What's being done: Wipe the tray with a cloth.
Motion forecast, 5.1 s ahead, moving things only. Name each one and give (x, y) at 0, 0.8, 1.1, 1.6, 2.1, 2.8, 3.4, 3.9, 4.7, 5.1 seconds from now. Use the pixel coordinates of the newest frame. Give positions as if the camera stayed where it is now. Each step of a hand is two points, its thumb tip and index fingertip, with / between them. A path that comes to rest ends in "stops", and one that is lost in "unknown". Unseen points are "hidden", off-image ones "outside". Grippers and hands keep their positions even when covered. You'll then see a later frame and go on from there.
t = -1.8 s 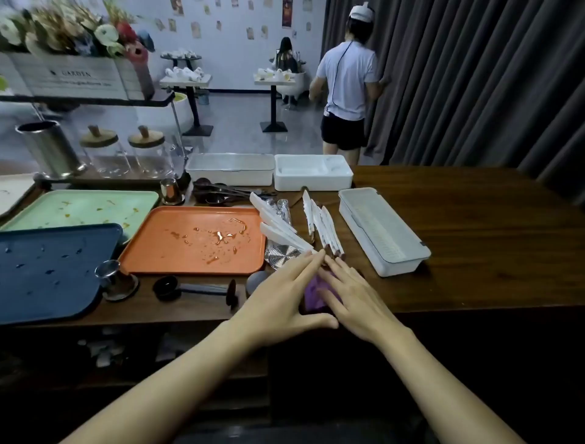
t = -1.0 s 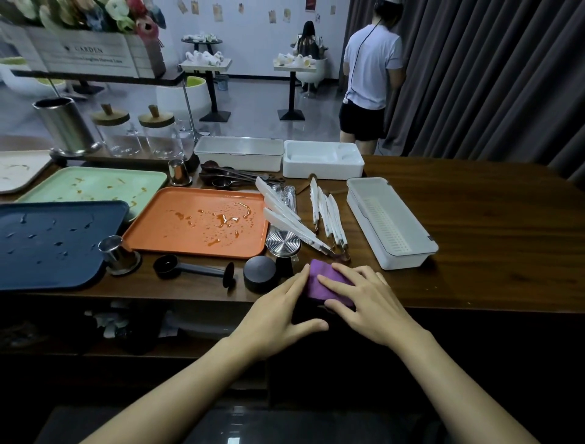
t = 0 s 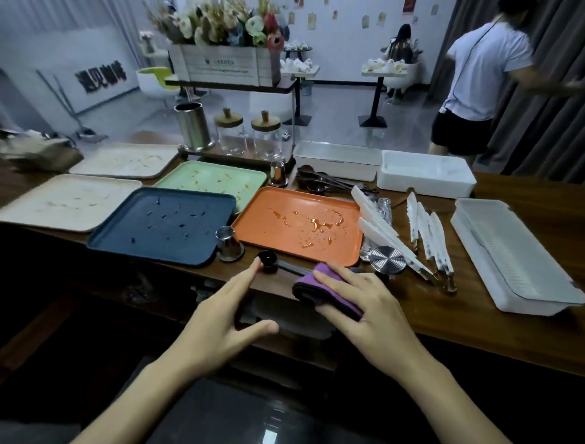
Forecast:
purple cloth with black edging: (327, 289) (139, 170) (111, 158) (101, 150) (112, 159) (117, 160) (122, 154) (110, 162) (142, 159) (141, 158)
cream white tray: (125, 160) (125, 160) (125, 160) (125, 160) (125, 157) (131, 159) (132, 161) (130, 159) (130, 161) (137, 167)
left hand: (279, 325)/(261, 255) (88, 197)/(85, 172) (74, 191)/(55, 171) (76, 158)/(71, 145) (89, 171)/(91, 153) (93, 171)/(100, 149) (93, 169)/(101, 147) (87, 166)/(103, 148) (89, 168)/(104, 151) (107, 162)/(131, 151)
right hand: (319, 308)/(314, 271) (132, 174)/(127, 162) (103, 160)/(103, 159) (96, 150)/(98, 148) (107, 166)/(115, 158) (112, 164)/(114, 160) (115, 158)/(118, 152) (104, 168)/(107, 160) (135, 165)/(141, 155) (132, 164)/(141, 154)

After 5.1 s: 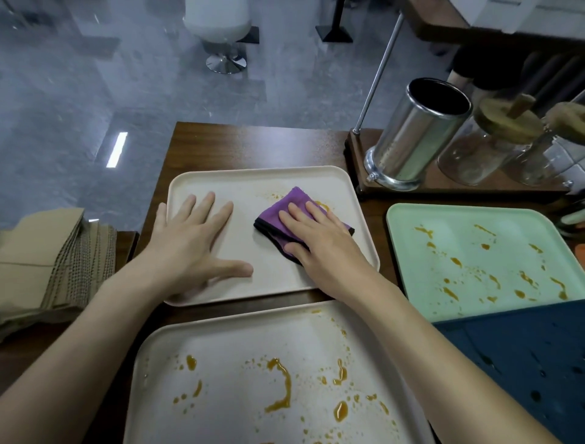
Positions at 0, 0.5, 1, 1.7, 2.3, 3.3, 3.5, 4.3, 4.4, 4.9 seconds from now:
purple cloth with black edging: (292, 220) (282, 192) (280, 227) (293, 249) (318, 184) (289, 255) (231, 263) (198, 189) (200, 189) (267, 189)
cream white tray: (267, 233) (261, 236) (267, 236) (268, 234) (270, 233) (273, 230) (273, 231) (277, 230) stops
left hand: (254, 266)/(229, 196) (252, 265)/(232, 195) (253, 267)/(230, 194) (252, 265)/(229, 196) (249, 267)/(229, 197) (225, 310)/(181, 205) (225, 306)/(177, 191) (224, 295)/(177, 208) (225, 296)/(177, 212) (224, 299)/(171, 202)
right hand: (285, 241)/(278, 208) (270, 209)/(271, 180) (271, 251)/(267, 216) (291, 270)/(281, 236) (310, 202)/(317, 171) (293, 276)/(275, 246) (239, 284)/(215, 257) (189, 215)/(182, 189) (200, 213)/(190, 190) (268, 212)/(254, 183)

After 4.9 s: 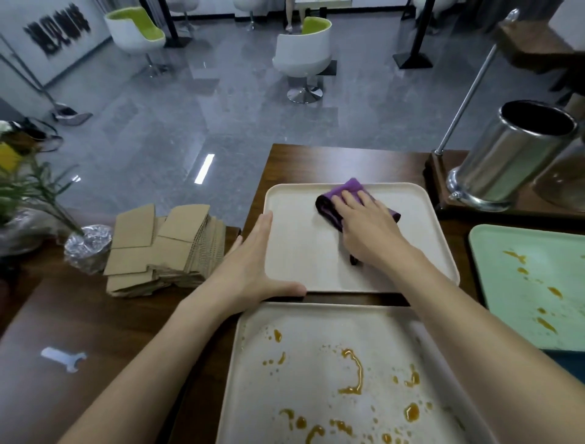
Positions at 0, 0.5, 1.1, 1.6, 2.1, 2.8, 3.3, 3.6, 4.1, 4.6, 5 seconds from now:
purple cloth with black edging: (347, 201) (320, 258) (367, 257) (355, 270) (287, 373) (255, 340) (251, 430) (245, 370) (241, 436) outside outside
cream white tray: (347, 380) (347, 380) (347, 380) (354, 389) (361, 391) (366, 387) (362, 370) (357, 379) (352, 359) (350, 360) (355, 365)
left hand: (308, 289)/(272, 205) (312, 288)/(288, 221) (308, 315)/(273, 251) outside/(228, 377) outside/(225, 382) outside/(208, 387) outside/(217, 386) outside/(211, 402) outside/(213, 397) outside/(218, 394) outside/(211, 401)
right hand: (347, 221)/(335, 196) (327, 271)/(303, 255) (369, 278)/(358, 245) (363, 268)/(346, 262) (297, 378)/(303, 388) (267, 364)/(256, 325) outside/(240, 415) (261, 398)/(246, 357) outside/(235, 433) outside outside

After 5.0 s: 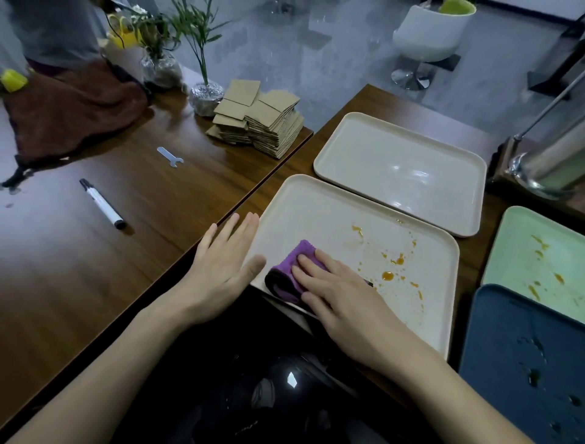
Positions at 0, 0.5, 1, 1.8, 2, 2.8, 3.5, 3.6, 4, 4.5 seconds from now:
purple cloth with black edging: (298, 272) (288, 221) (316, 281) (345, 214) (336, 259) (342, 213) (342, 212) (362, 218) (412, 237) (382, 276)
left hand: (265, 255)/(257, 211) (256, 260)/(263, 217) (264, 256)/(261, 212) (298, 256)/(297, 212) (297, 255)/(295, 211) (302, 272)/(297, 213) (303, 276)/(297, 214) (302, 275)/(296, 213) (304, 275)/(296, 213) (307, 277)/(295, 216)
right hand: (303, 288)/(288, 262) (295, 233)/(284, 212) (328, 302)/(316, 279) (353, 224)/(346, 209) (343, 283)/(339, 266) (339, 227)/(342, 209) (340, 222)/(347, 202) (359, 230)/(368, 209) (407, 247)/(413, 242) (383, 301)/(396, 277)

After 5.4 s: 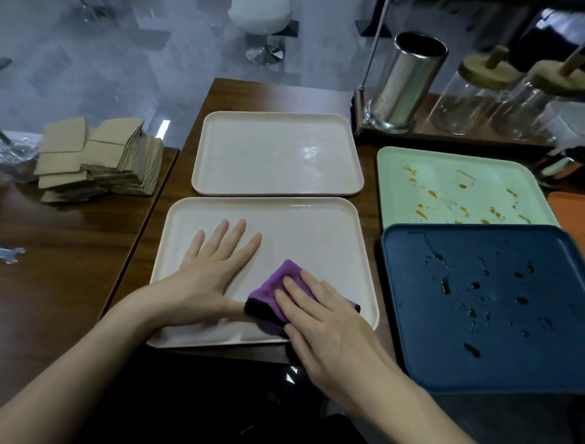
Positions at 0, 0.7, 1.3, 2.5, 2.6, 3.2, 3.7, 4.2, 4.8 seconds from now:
purple cloth with black edging: (283, 296) (314, 286) (332, 277) (267, 281) (276, 268) (226, 226) (205, 250) (192, 239) (186, 245)
cream white tray: (263, 269) (263, 270) (261, 273) (270, 270) (273, 270) (278, 267) stops
left hand: (264, 312)/(261, 232) (260, 316)/(261, 231) (260, 322)/(263, 237) (218, 274)/(206, 212) (218, 277)/(206, 215) (218, 303)/(188, 200) (212, 294)/(161, 212) (212, 299)/(163, 214) (186, 343)/(160, 235)
right hand: (289, 325)/(281, 292) (317, 316)/(317, 285) (336, 302)/(348, 277) (272, 307)/(273, 280) (283, 288)/(286, 264) (231, 243)/(234, 224) (213, 265)/(208, 243) (195, 257)/(189, 231) (194, 257)/(179, 240)

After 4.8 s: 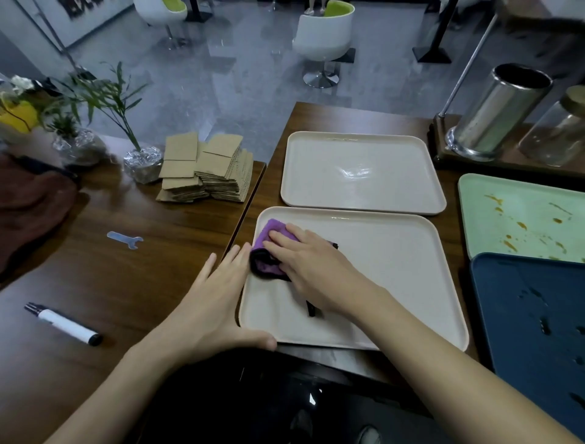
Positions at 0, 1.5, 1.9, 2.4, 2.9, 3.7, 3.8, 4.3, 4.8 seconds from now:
purple cloth with black edging: (274, 249) (276, 225) (357, 226) (381, 269) outside (541, 232) (540, 234) (539, 239) (523, 227)
left hand: (281, 339)/(257, 238) (279, 335)/(263, 246) (280, 335)/(262, 247) (328, 331)/(297, 231) (536, 287)/(491, 229) (489, 240)/(474, 204) (504, 242)/(473, 205) (480, 235)/(476, 189) (485, 240)/(480, 187)
right hand: (282, 262)/(267, 244) (279, 241)/(278, 225) (357, 239)/(356, 217) (395, 286)/(387, 262) outside (554, 256)/(534, 224) (553, 259)/(533, 226) (554, 268)/(535, 225) (530, 244)/(518, 214)

